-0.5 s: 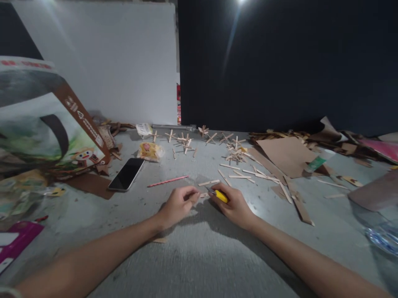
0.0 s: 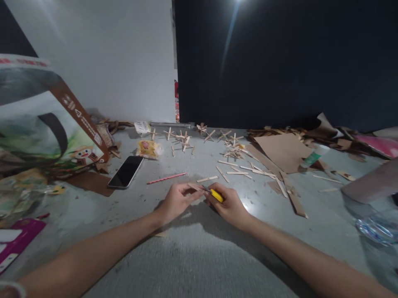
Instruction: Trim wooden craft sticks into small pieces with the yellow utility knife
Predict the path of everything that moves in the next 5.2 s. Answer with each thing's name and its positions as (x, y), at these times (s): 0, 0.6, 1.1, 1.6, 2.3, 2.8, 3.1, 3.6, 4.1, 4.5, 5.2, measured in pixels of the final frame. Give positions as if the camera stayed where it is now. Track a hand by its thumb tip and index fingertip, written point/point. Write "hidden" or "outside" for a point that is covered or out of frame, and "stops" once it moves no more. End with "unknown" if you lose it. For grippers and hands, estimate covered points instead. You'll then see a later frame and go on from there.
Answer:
yellow utility knife: (215, 195) (210, 189) (205, 190) (205, 190) (207, 193) (206, 193) (207, 193) (209, 194) (210, 190) (206, 192) (208, 184)
wooden craft stick: (197, 187) (183, 177) (186, 178) (186, 178) (187, 178) (188, 178) (188, 178) (188, 178) (188, 178) (186, 179) (189, 177)
left hand: (206, 192)/(203, 196) (191, 175)/(187, 177) (196, 184)/(192, 178) (194, 186)/(193, 180) (194, 186)/(194, 179) (193, 186)/(194, 180) (193, 186)/(195, 180) (194, 186)/(195, 180) (195, 184)/(193, 182) stops
right hand: (206, 193)/(210, 200) (208, 195)/(205, 186) (210, 197)/(200, 183) (210, 197)/(199, 184) (210, 198)/(198, 188) (211, 198)/(200, 189) (211, 198)/(200, 189) (210, 197)/(201, 192) (209, 192)/(201, 190) (209, 192)/(202, 189) (213, 185)/(207, 183)

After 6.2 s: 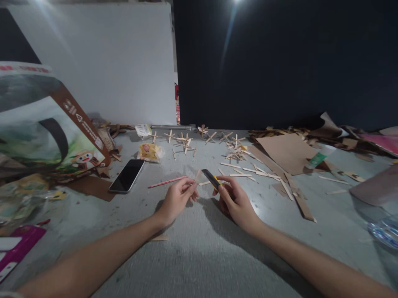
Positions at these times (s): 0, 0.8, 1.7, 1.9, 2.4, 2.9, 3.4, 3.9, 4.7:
yellow utility knife: (215, 183) (216, 187) (217, 189) (216, 190) (216, 190) (216, 190) (216, 191) (216, 190) (210, 191)
right hand: (219, 186)/(215, 181) (216, 193)/(209, 184) (215, 194)/(209, 188) (215, 194)/(208, 188) (214, 194)/(207, 188) (214, 194)/(207, 188) (214, 194)/(207, 188) (214, 194)/(206, 186) (213, 196)/(203, 183)

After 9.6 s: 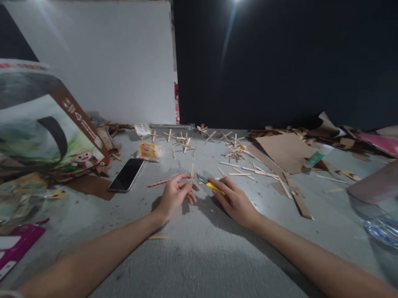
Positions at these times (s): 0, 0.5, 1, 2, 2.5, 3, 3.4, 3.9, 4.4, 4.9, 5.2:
yellow utility knife: (213, 186) (213, 184) (212, 185) (216, 182) (213, 192) (212, 193) stops
right hand: (215, 191)/(206, 180) (217, 191)/(207, 181) (216, 191)/(206, 182) (216, 188)/(208, 184) (211, 198)/(202, 188) (211, 198)/(201, 189) (210, 199)/(201, 189) (208, 196)/(199, 190) (207, 197)/(199, 195) (207, 197)/(204, 204) (207, 197)/(206, 208)

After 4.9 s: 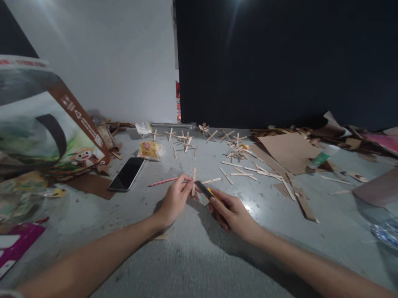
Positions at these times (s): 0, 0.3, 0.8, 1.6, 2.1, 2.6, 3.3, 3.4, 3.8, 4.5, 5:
yellow utility knife: (211, 195) (211, 196) (213, 197) (211, 193) (211, 194) (211, 195) (214, 201) (215, 202) (217, 202) (224, 188) (227, 186)
wooden craft stick: (194, 181) (193, 182) (193, 181) (194, 178) (194, 178) (194, 178) (193, 178) (193, 178) (195, 180) (205, 202) (206, 201)
left hand: (196, 179)/(193, 186) (196, 179)/(193, 186) (195, 179)/(192, 185) (198, 182)/(194, 182) (198, 185)/(195, 179) (198, 186)/(196, 180) (201, 185)/(195, 179) (201, 185)/(195, 179) (202, 186)/(196, 179) (213, 205)/(211, 207) (214, 204)/(210, 207)
right hand: (209, 197)/(205, 205) (209, 198)/(207, 208) (209, 195)/(204, 202) (209, 194)/(207, 204) (209, 195)/(206, 204) (209, 197)/(207, 206) (209, 195)/(203, 198) (210, 194)/(203, 199) (213, 191)/(209, 201) (209, 199)/(213, 187) (213, 190)/(215, 189)

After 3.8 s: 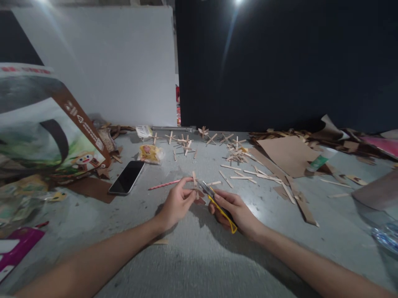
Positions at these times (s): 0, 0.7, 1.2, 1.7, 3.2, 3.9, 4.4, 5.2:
yellow utility knife: (217, 206) (224, 192) (227, 190) (224, 194) (221, 195) stops
wooden craft stick: (195, 184) (205, 206) (206, 205) (206, 199) (206, 199) (205, 198) (205, 199) (200, 200)
left hand: (202, 190)/(196, 182) (213, 209)/(211, 211) (214, 208)/(210, 211) (205, 198)/(206, 204) (205, 200)/(204, 203) (204, 200)/(205, 202) (205, 201)/(204, 202) (209, 205)/(204, 203)
right hand: (212, 195)/(209, 205) (209, 203)/(213, 191) (213, 194)/(215, 193) (213, 197)/(215, 202) stops

